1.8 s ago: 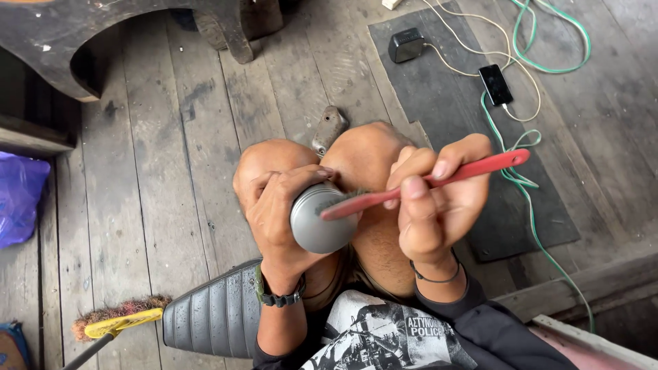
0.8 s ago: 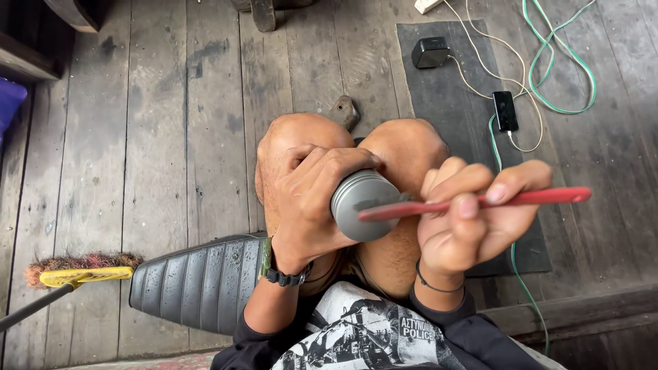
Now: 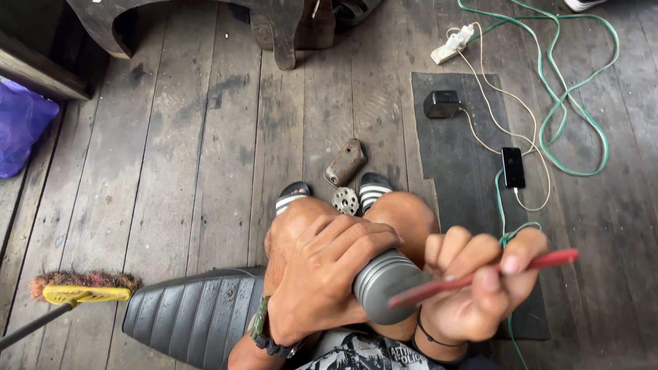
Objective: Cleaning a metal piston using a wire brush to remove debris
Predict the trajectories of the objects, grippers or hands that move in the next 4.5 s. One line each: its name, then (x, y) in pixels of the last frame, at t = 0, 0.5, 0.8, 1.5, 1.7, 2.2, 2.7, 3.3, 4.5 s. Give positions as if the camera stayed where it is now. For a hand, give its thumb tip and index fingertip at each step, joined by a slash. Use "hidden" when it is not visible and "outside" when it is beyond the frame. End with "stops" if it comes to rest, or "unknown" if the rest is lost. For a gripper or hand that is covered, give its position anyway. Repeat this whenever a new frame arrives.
silver metal piston: (390, 288) (387, 193) (384, 178) (385, 175) (377, 172) (375, 170) (381, 172) (402, 175) (404, 174)
red-handled wire brush: (483, 275) (456, 190) (459, 178) (453, 175) (454, 175) (451, 153) (453, 169) (475, 176) (491, 165)
left hand: (400, 287)/(396, 243) (398, 195)/(387, 160) (391, 189)/(386, 143) (406, 186)/(382, 155) (398, 186)/(380, 144) (387, 189)/(380, 144) (398, 178)/(380, 138) (424, 187)/(410, 140) (430, 182)/(406, 137)
right hand: (486, 270)/(508, 264) (452, 188)/(472, 180) (455, 175)/(475, 169) (446, 174)/(473, 164) (450, 172)/(473, 165) (448, 152)/(466, 143) (449, 168)/(469, 161) (473, 171)/(492, 165) (491, 158)/(510, 153)

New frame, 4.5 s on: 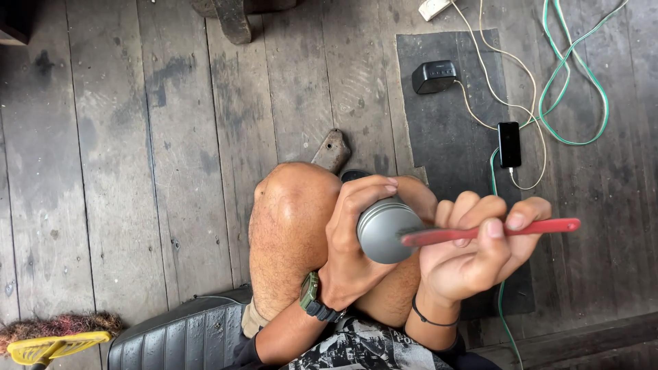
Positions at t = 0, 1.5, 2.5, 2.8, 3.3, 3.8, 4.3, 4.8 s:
silver metal piston: (389, 231) (396, 221) (389, 215) stops
red-handled wire brush: (489, 230) (486, 237) (474, 242) (487, 238) (484, 236) (471, 246) (468, 245) (475, 240)
left hand: (418, 236)/(389, 188) (422, 228)/(392, 178) (427, 224)/(386, 175) stops
right hand: (489, 220)/(513, 219) (482, 224)/(507, 229) (468, 234)/(494, 232) (486, 229)/(509, 228) (481, 228)/(506, 227) (461, 240)/(494, 239) (456, 239)/(488, 238) (467, 234)/(494, 232)

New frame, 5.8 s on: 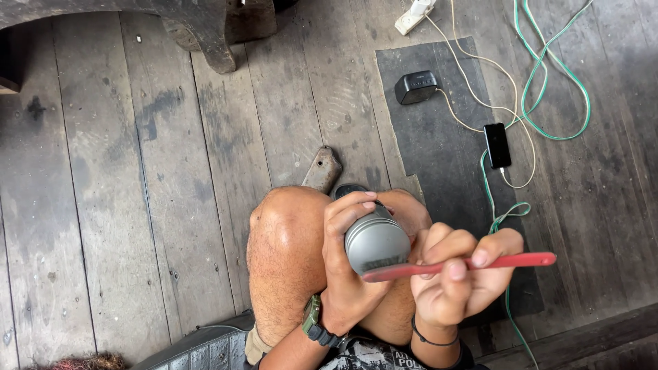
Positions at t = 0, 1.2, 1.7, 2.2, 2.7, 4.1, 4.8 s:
red-handled wire brush: (459, 265) (463, 251) (455, 249) (466, 249) (467, 251) (454, 250) (467, 245)
right hand: (450, 260)/(479, 258) (459, 247)/(480, 241) (451, 243)/(474, 239) (464, 244)/(486, 238) (464, 244)/(486, 238) (442, 247)/(473, 243) (463, 236)/(486, 235)

